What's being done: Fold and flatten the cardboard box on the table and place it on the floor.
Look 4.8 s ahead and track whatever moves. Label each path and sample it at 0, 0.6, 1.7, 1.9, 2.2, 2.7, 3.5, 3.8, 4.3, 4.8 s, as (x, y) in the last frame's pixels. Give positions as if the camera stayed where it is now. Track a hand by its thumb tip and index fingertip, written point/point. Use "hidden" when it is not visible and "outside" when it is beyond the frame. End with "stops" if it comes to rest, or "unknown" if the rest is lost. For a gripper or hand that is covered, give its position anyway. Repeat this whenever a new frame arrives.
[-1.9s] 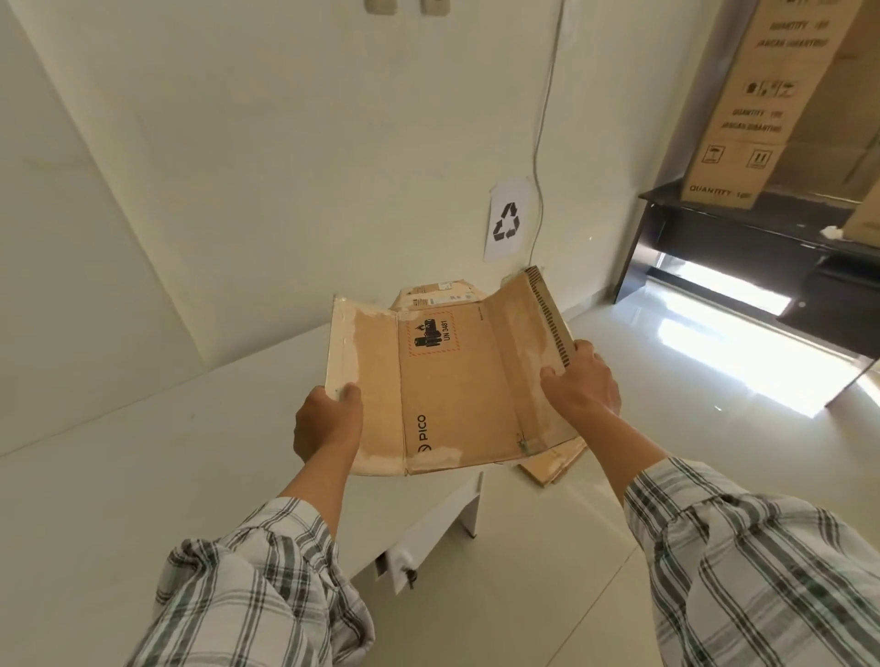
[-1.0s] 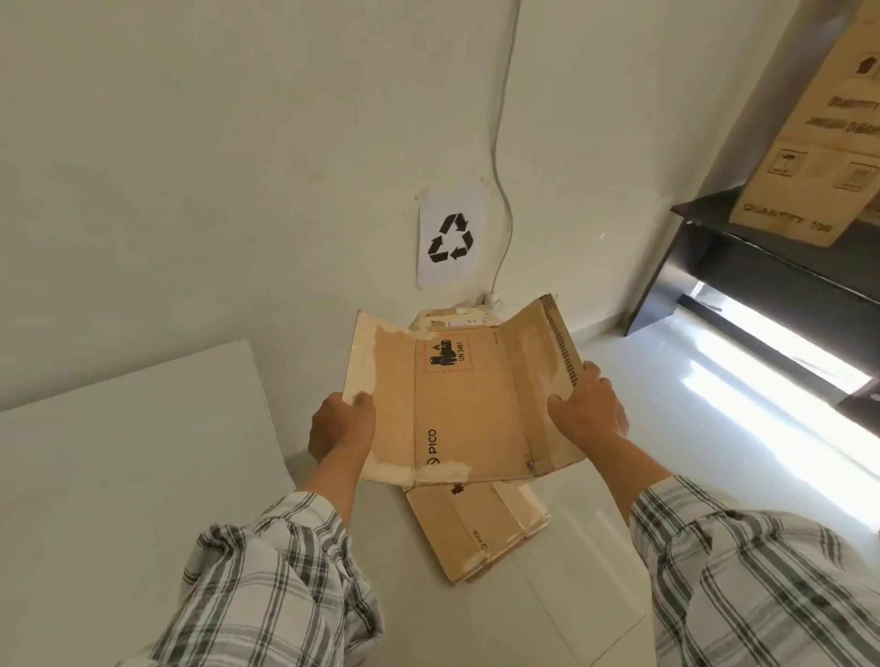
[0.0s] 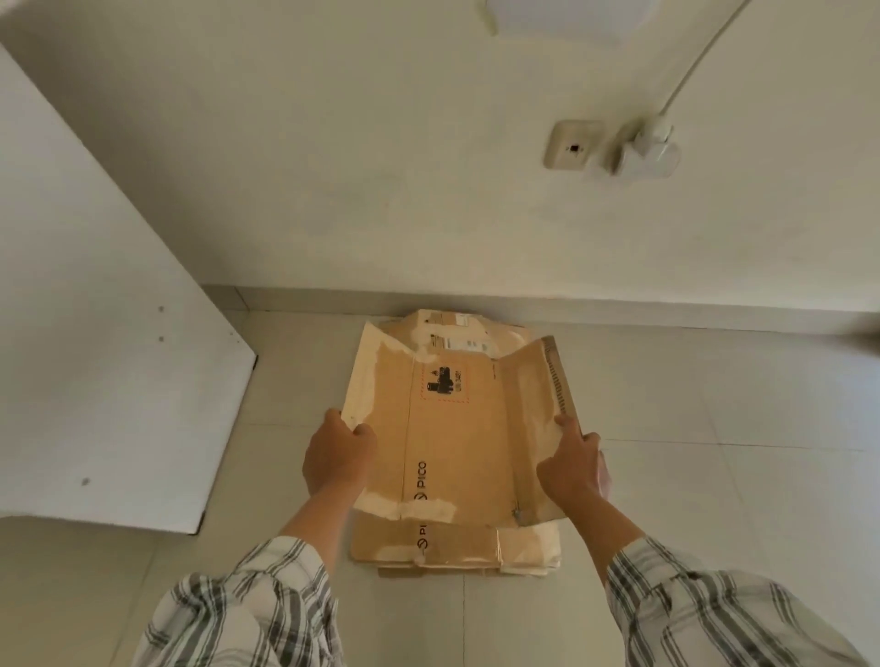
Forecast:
brown PICO cardboard box: (454, 413) (452, 437) (452, 430) (452, 430) (452, 430) (452, 430) hidden hidden hidden hidden
left hand: (352, 432)/(349, 426) (370, 493)/(346, 456) (260, 507)/(310, 443) outside unknown
right hand: (557, 467)/(558, 417) (519, 510)/(529, 466) (514, 454)/(495, 355) (335, 265)/(316, 80) unknown

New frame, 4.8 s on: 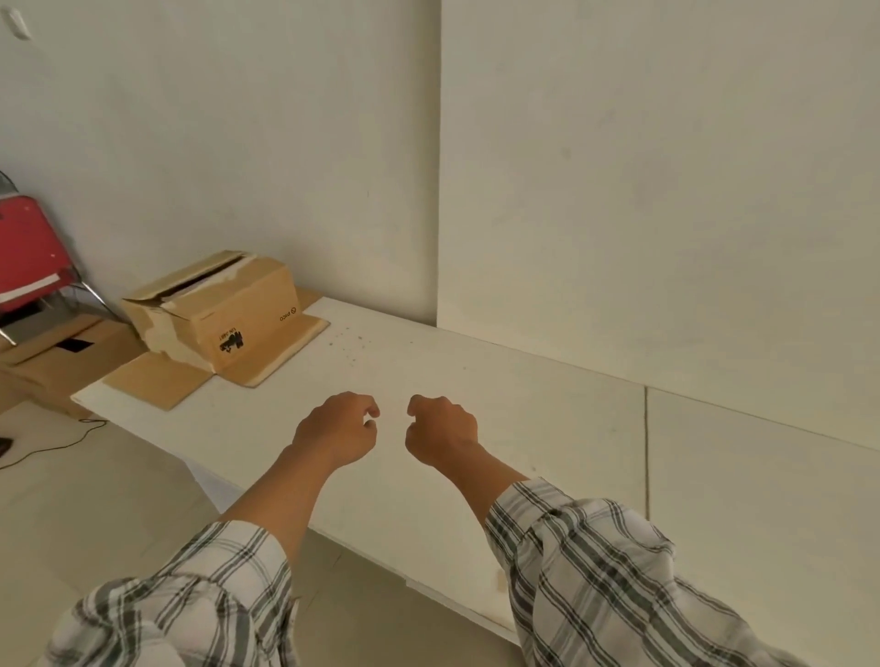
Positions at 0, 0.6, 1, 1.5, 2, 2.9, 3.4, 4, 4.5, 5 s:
brown PICO cardboard box: (213, 316) (213, 316) (213, 316) (224, 314) (227, 313) (231, 321) (227, 317) (223, 325) (259, 338) (275, 342)
left hand: (371, 417)/(375, 408) (211, 348)/(228, 347) (174, 282)/(191, 283) (173, 285)/(186, 269) (184, 277)/(191, 263) (155, 273)/(166, 274) (163, 256)/(163, 272) (132, 304)/(171, 272) (190, 310)/(220, 274) (231, 291)/(246, 280)
right hand: (420, 424)/(414, 414) (264, 349)/(271, 341) (219, 303)/(229, 295) (179, 284)/(207, 279) (181, 274)/(209, 258) (216, 297)/(232, 291) (217, 265)/(239, 286) (160, 326)/(215, 292) (200, 339)/(256, 301) (247, 308)/(278, 284)

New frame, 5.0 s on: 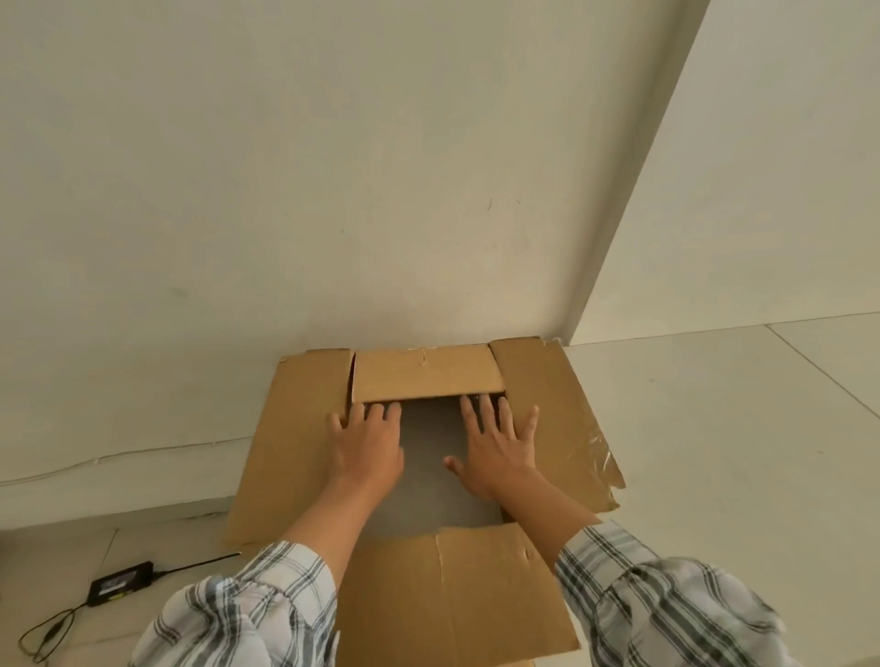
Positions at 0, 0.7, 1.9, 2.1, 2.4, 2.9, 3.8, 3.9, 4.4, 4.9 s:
brown PICO cardboard box: (433, 468) (429, 448) (462, 505) (526, 474) (644, 512) (686, 546) (636, 497) (626, 490) (610, 486) (622, 496)
left hand: (396, 438)/(395, 405) (346, 397)/(345, 369) (286, 428)/(273, 406) (377, 389)/(366, 361) (576, 486)/(593, 455) (738, 546)/(714, 550) (618, 503)/(598, 456) (609, 492)/(592, 450) (599, 478)/(575, 436) (611, 514)/(577, 473)
right hand: (445, 452)/(467, 390) (447, 385)/(452, 332) (588, 452)/(588, 419) (588, 430)/(581, 382) (665, 344)/(633, 365) (707, 458)/(702, 422) (692, 452)/(680, 411) (672, 450)/(659, 414) (609, 447)/(618, 418) (635, 494)/(637, 459)

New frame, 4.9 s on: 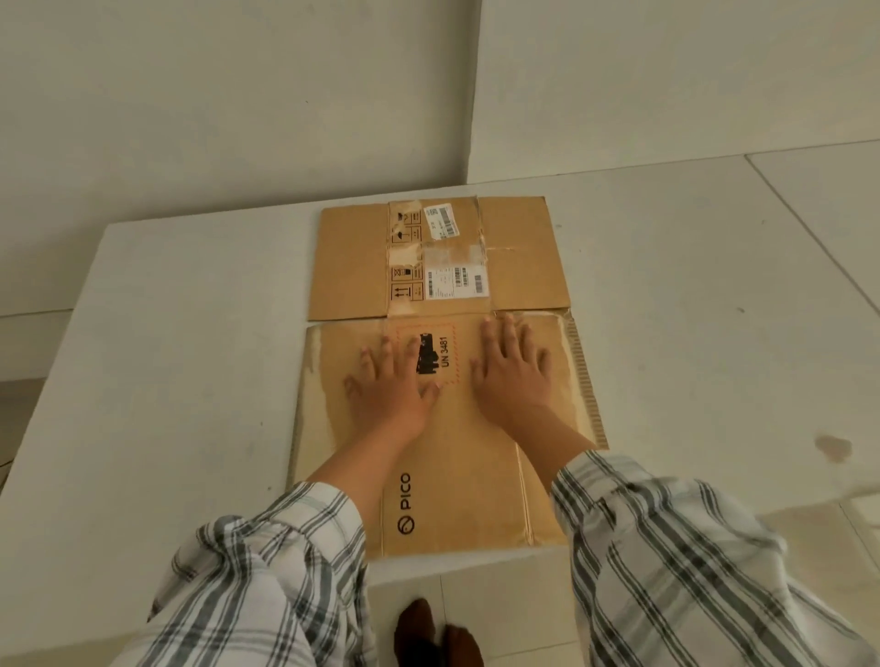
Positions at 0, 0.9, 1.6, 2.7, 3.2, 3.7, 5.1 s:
brown PICO cardboard box: (443, 355) (445, 364) (440, 377) outside outside outside outside
left hand: (439, 376)/(411, 331) (394, 470)/(320, 420) (336, 435)/(297, 438) (832, 376)/(755, 406) outside outside outside
right hand: (474, 353)/(491, 315) (500, 442)/(563, 410) (553, 390)/(600, 411) outside outside outside outside

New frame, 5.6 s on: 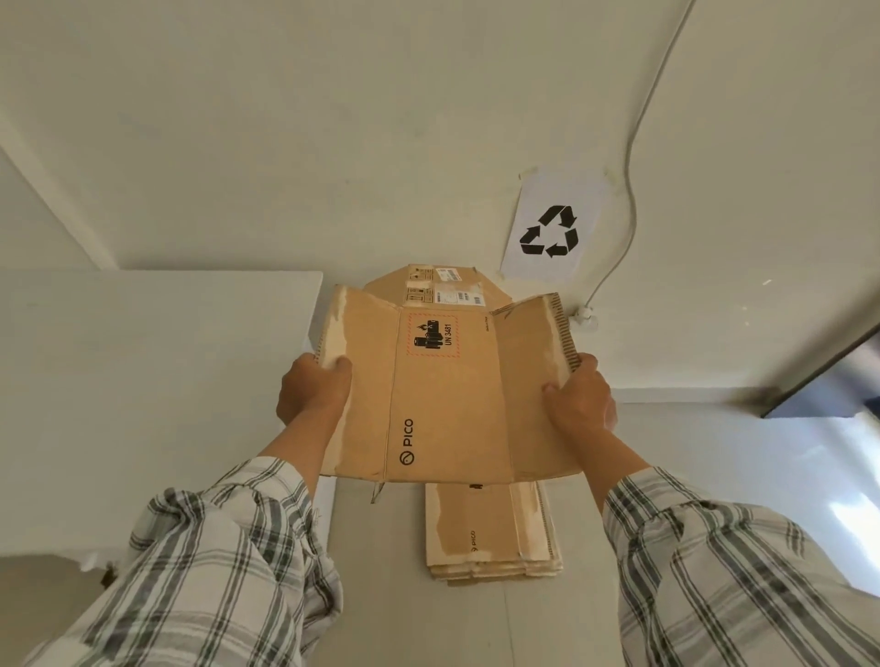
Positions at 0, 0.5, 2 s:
brown PICO cardboard box: (447, 369) (491, 416) (488, 487)
left hand: (341, 360)/(327, 372) (420, 419)/(406, 426) (451, 520)/(449, 498)
right hand: (551, 383)/(580, 361) (562, 428)/(577, 411) (533, 514)/(541, 498)

